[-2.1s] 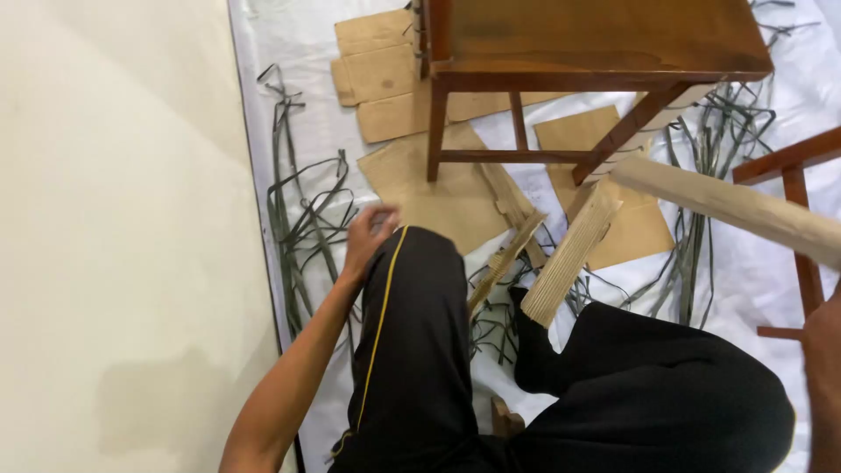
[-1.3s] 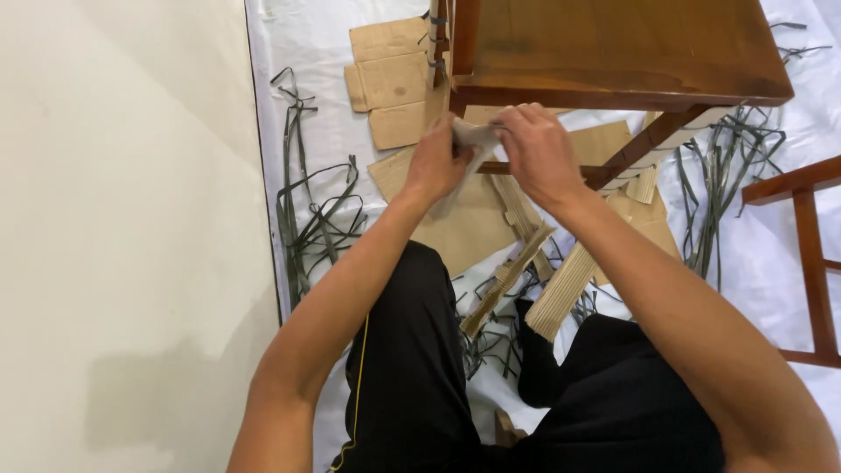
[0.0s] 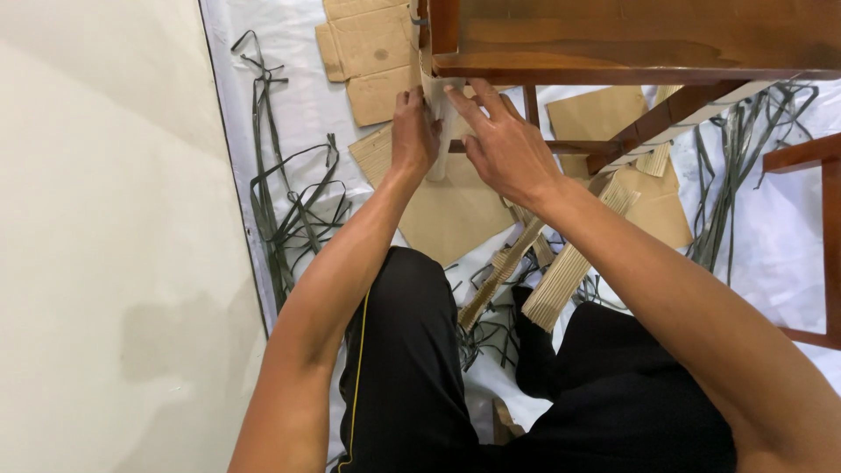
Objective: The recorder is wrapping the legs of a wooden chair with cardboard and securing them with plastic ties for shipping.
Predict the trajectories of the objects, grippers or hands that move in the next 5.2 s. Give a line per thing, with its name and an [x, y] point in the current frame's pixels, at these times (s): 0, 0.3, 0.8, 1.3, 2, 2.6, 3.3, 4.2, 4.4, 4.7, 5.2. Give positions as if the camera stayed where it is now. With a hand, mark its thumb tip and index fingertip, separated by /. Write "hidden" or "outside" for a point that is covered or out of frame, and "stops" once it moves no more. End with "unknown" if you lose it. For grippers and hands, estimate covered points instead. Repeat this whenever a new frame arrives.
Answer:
dark green plastic tie: hidden hidden hidden hidden [466, 279] [479, 220] [473, 163] [480, 151] [501, 145] [497, 150] [493, 154]
long looped dark plastic tie: hidden hidden hidden hidden hidden [454, 242] [453, 182] [475, 196] stops
narrow folded cardboard strip: [502, 269] [502, 269] [502, 269] [502, 269] [502, 269] [523, 258] [519, 276] stops
left hand: [437, 124]/[425, 90] [438, 127]/[423, 89] [416, 228]/[396, 206] [337, 177]/[322, 158] [431, 242]/[423, 224] [405, 251]/[398, 229] [463, 214]/[471, 199] [477, 154]/[466, 125] [488, 155]/[481, 150] [456, 150]/[449, 147] [493, 157]/[483, 155]
right hand: [467, 141]/[450, 86] [467, 146]/[451, 97] [482, 164]/[472, 127] [455, 279]/[459, 267] [468, 296]/[475, 290] [478, 227]/[473, 231] [490, 169]/[495, 170] [501, 146]/[496, 152] [528, 142]/[520, 151] [550, 148]/[544, 160] [496, 171]/[497, 159]

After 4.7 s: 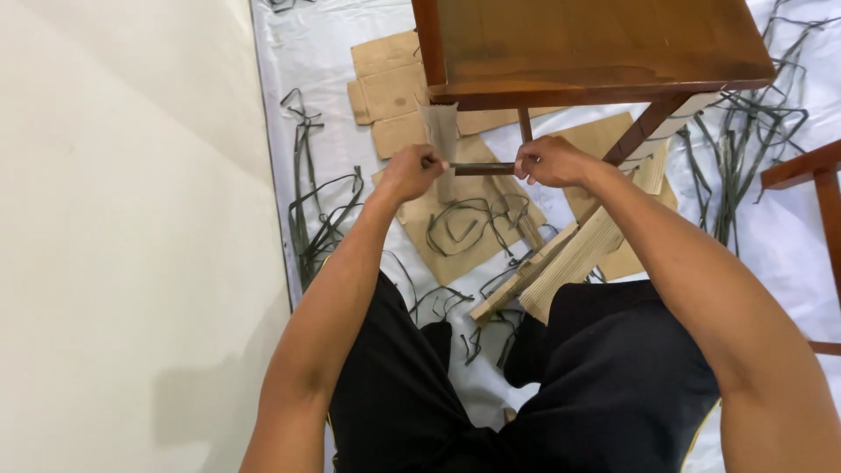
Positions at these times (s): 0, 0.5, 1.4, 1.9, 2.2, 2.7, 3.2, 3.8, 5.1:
long folded cardboard sleeve: [443, 145] [443, 145] [450, 152] [441, 162] [436, 161] [440, 158] stops
dark green plastic tie: [480, 166] [473, 167] [449, 146] [435, 146] [450, 148] [446, 146] [440, 145] [443, 141] [435, 139]
left hand: [445, 167]/[441, 165] [475, 170]/[468, 169] [447, 142]/[439, 128] [442, 149]/[429, 118] [443, 149]/[425, 119] [440, 148]/[427, 120] [440, 148]/[420, 117] [442, 141]/[429, 118] [443, 149]/[429, 109]
right hand: [523, 161]/[520, 172] [473, 177]/[476, 171] [464, 128]/[461, 125] [435, 142]/[445, 143] [441, 141]/[454, 138] [445, 141]/[454, 144] [448, 141]/[454, 142] [451, 138]/[459, 137] [440, 141]/[445, 129]

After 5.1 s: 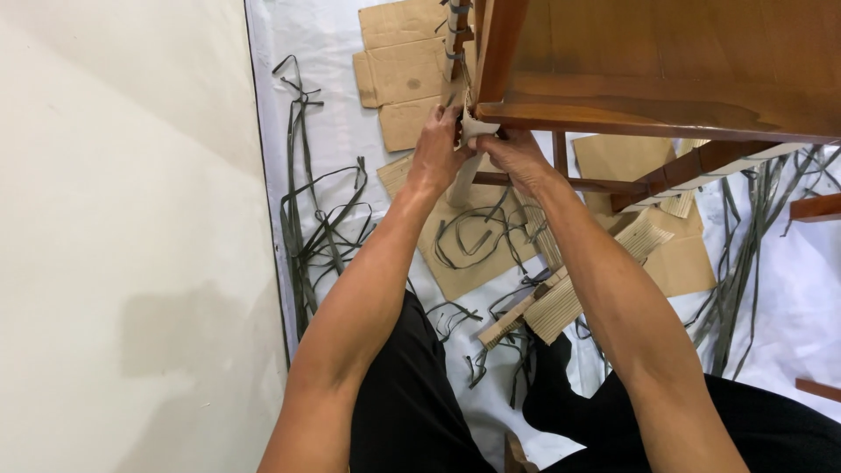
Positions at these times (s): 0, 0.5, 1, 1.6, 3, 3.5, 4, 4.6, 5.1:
long folded cardboard sleeve: [468, 158] [472, 164] [473, 169] [475, 174] stops
left hand: [472, 151]/[461, 101] [464, 147]/[456, 119] [457, 146]/[459, 141] [457, 153]/[451, 160] [463, 154]/[450, 142] [461, 144]/[469, 135] [454, 142]/[454, 132] [465, 132]/[472, 149] [464, 128]/[469, 132]
right hand: [471, 144]/[476, 126] [474, 140]/[492, 154] [482, 165]/[476, 156] [475, 147]/[480, 132] [464, 150]/[465, 143] [471, 155]/[469, 145] [476, 152]/[474, 146] [475, 151]/[479, 142] [479, 151]/[483, 145]

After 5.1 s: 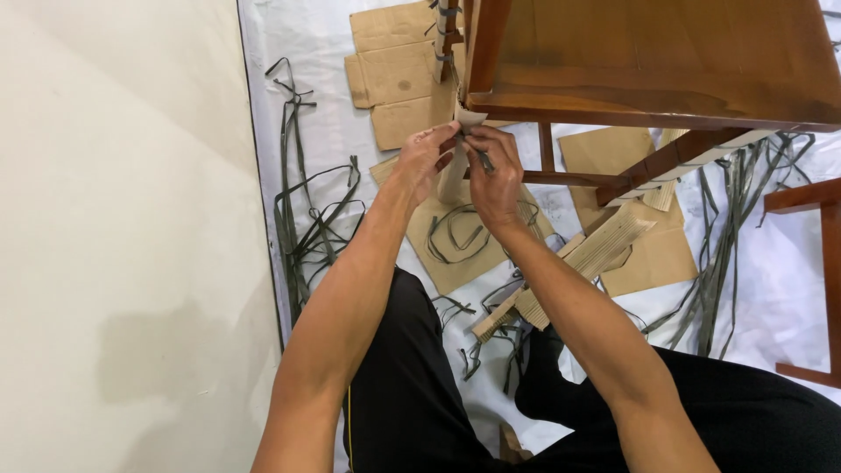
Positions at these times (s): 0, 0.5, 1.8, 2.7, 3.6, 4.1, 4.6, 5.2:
left hand: [454, 126]/[458, 130] [409, 100]/[416, 107] [458, 131]/[452, 128] [462, 128]/[457, 136] [456, 133]/[447, 132] [464, 139]/[458, 131] [453, 120]/[446, 119] [442, 121]/[439, 119]
right hand: [468, 146]/[471, 140] [487, 143]/[489, 146] [487, 133]/[478, 138] [468, 152]/[462, 158] [473, 141]/[462, 140] [473, 132]/[464, 146] [482, 134]/[470, 150] [490, 147]/[477, 155]

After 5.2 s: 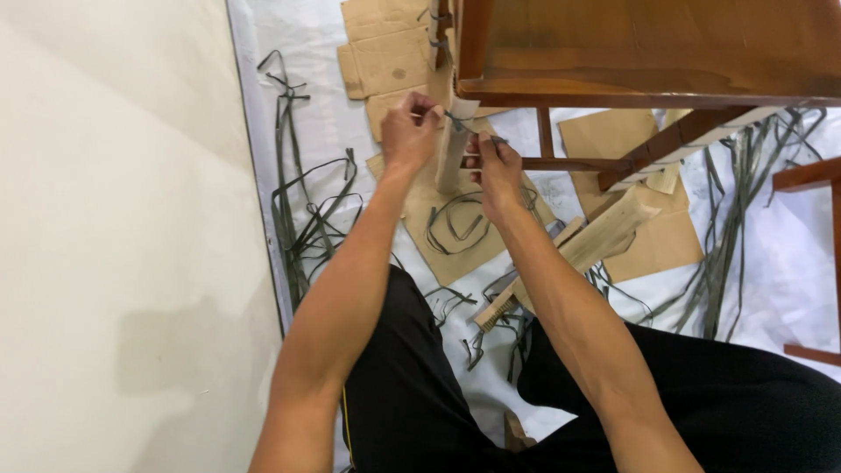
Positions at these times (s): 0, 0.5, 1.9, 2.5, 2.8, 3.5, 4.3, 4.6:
dark green plastic tie: [461, 229] [461, 229] [461, 229] [461, 229] [463, 225] [480, 197] [467, 132] [466, 126]
left hand: [435, 107]/[431, 106] [435, 143]/[432, 132] [430, 154]/[426, 147] [430, 153]/[427, 148] [429, 154]/[426, 148] [430, 154]/[427, 149] [424, 127]/[433, 103] [428, 122]/[432, 74]
right hand: [484, 133]/[472, 142] [490, 256]/[487, 249] [466, 236]/[467, 224] [474, 253]/[471, 241] [470, 246]/[469, 236] [473, 211]/[480, 209] [466, 88]/[464, 92] [469, 93]/[465, 88]

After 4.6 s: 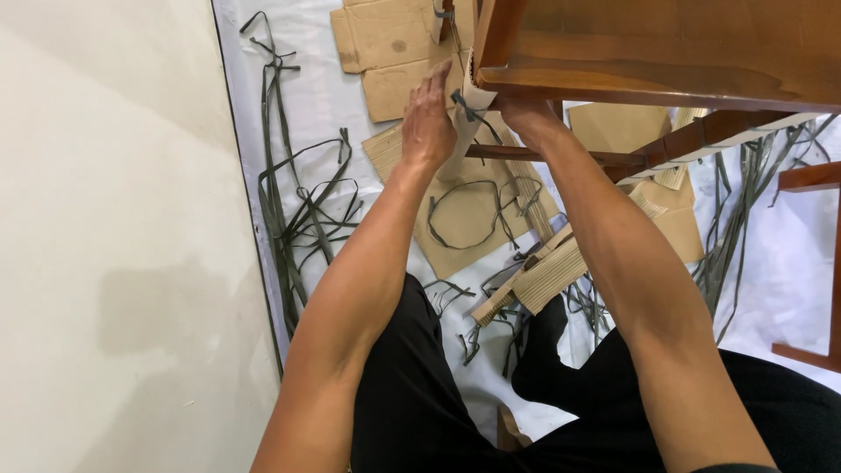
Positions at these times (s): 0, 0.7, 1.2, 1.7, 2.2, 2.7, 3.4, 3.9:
dark green plastic tie: [484, 126] [483, 112] [487, 122] [486, 134] [469, 151] [459, 159] [473, 153] [473, 150]
left hand: [438, 114]/[445, 61] [447, 92]/[451, 90] [439, 108]/[440, 112] [436, 128]/[442, 129] [466, 139]/[457, 146] [461, 149]/[454, 154] [469, 142]/[464, 153] [467, 143]/[465, 144]
right hand: [485, 83]/[480, 78] [495, 104]/[491, 101] [497, 133]/[503, 129] [497, 169]/[496, 169] [463, 190]/[460, 181] [463, 189]/[466, 192] [483, 161]/[482, 169] [496, 149]/[484, 160]

